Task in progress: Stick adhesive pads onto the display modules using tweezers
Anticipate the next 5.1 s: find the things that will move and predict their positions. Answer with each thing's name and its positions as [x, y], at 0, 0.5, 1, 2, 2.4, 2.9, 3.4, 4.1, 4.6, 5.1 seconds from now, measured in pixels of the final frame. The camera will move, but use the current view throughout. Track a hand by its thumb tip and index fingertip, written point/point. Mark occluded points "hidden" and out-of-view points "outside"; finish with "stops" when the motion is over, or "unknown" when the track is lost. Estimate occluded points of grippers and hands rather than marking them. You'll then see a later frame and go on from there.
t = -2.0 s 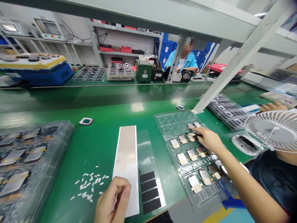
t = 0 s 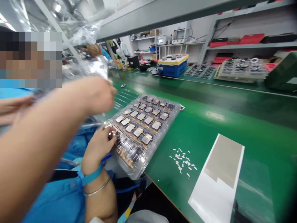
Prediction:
silver-backed display module: [112, 134] [112, 132] [207, 210] outside outside [228, 198] [224, 190] stops
left hand: [118, 132]/[116, 131] [113, 78]/[112, 91] [206, 213]/[213, 219] [228, 218]/outside [227, 216]/outside [232, 203]/[247, 209] [224, 192]/[240, 175] [225, 195]/[237, 171] [225, 193]/[238, 172] [225, 196]/[238, 173]

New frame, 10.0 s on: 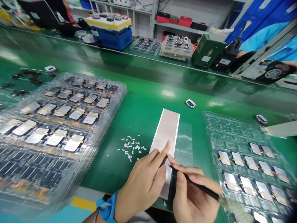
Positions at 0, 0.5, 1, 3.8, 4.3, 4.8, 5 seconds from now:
black tweezers: [197, 185] [196, 185] [195, 185] hidden hidden hidden [203, 169]
silver-backed display module: [164, 162] [164, 161] [164, 162] hidden hidden [243, 142] [243, 142]
silver-backed display module: outside outside outside outside outside [114, 212] [163, 196]
left hand: [163, 165]/[171, 141] [163, 164]/[170, 141] [162, 165]/[169, 141] [12, 122]/[12, 118] outside [108, 212]/[114, 220] [160, 198]/[166, 205]

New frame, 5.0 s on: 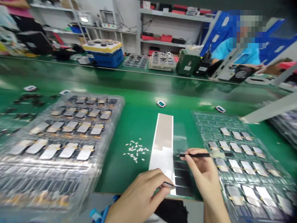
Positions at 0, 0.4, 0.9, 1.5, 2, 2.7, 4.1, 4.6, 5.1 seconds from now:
black tweezers: [196, 155] [194, 156] [194, 158] [206, 161] [197, 169] [195, 170] [194, 173] stops
silver-backed display module: [168, 185] [179, 176] [176, 172] [172, 163] [167, 159] [167, 157] stops
left hand: [166, 186]/[172, 189] [175, 174]/[178, 179] [174, 169]/[176, 175] [171, 166]/[176, 165] [167, 162]/[173, 145] stops
right hand: [189, 154]/[190, 154] [185, 157]/[188, 156] [185, 159]/[188, 157] [197, 161]/[203, 160] [185, 164]/[194, 167] [183, 165]/[192, 168] [182, 167]/[192, 169] stops

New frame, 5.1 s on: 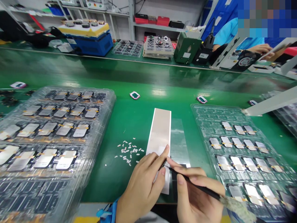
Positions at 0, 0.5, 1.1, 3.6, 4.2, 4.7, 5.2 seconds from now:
black tweezers: [197, 185] [195, 185] [188, 169] hidden [192, 152] [193, 156] [192, 154]
silver-backed display module: [163, 164] [163, 164] [160, 167] [218, 126] stops
silver-backed display module: [6, 155] [6, 155] hidden [67, 207] [172, 176] [173, 173] [173, 174]
left hand: [162, 168]/[169, 145] [164, 169]/[170, 146] [162, 170]/[169, 155] [82, 194]/[84, 192] [164, 175]/[169, 177] [168, 176]/[172, 178] [168, 175]/[174, 177]
right hand: [181, 174]/[193, 182] [180, 174]/[192, 182] [178, 174]/[175, 169] unknown

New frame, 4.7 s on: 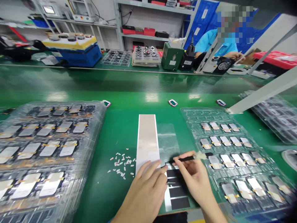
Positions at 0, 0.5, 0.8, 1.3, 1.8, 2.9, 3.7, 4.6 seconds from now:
black tweezers: [186, 159] [185, 158] [193, 159] [185, 176] [175, 181] [176, 178] [175, 176] [174, 176]
silver-backed display module: [166, 181] [166, 182] [163, 178] [152, 171] [145, 172] [146, 170] stops
left hand: [164, 184]/[168, 185] [164, 183]/[169, 184] [162, 179]/[167, 181] [152, 171]/[155, 177] [148, 170]/[152, 148] [146, 171]/[148, 147] stops
right hand: [177, 160]/[179, 158] [176, 159]/[180, 157] [186, 158]/[191, 158] [177, 171]/[183, 175] [168, 175]/[174, 180] [167, 173]/[175, 177] [168, 171]/[174, 175] [167, 171]/[173, 174]

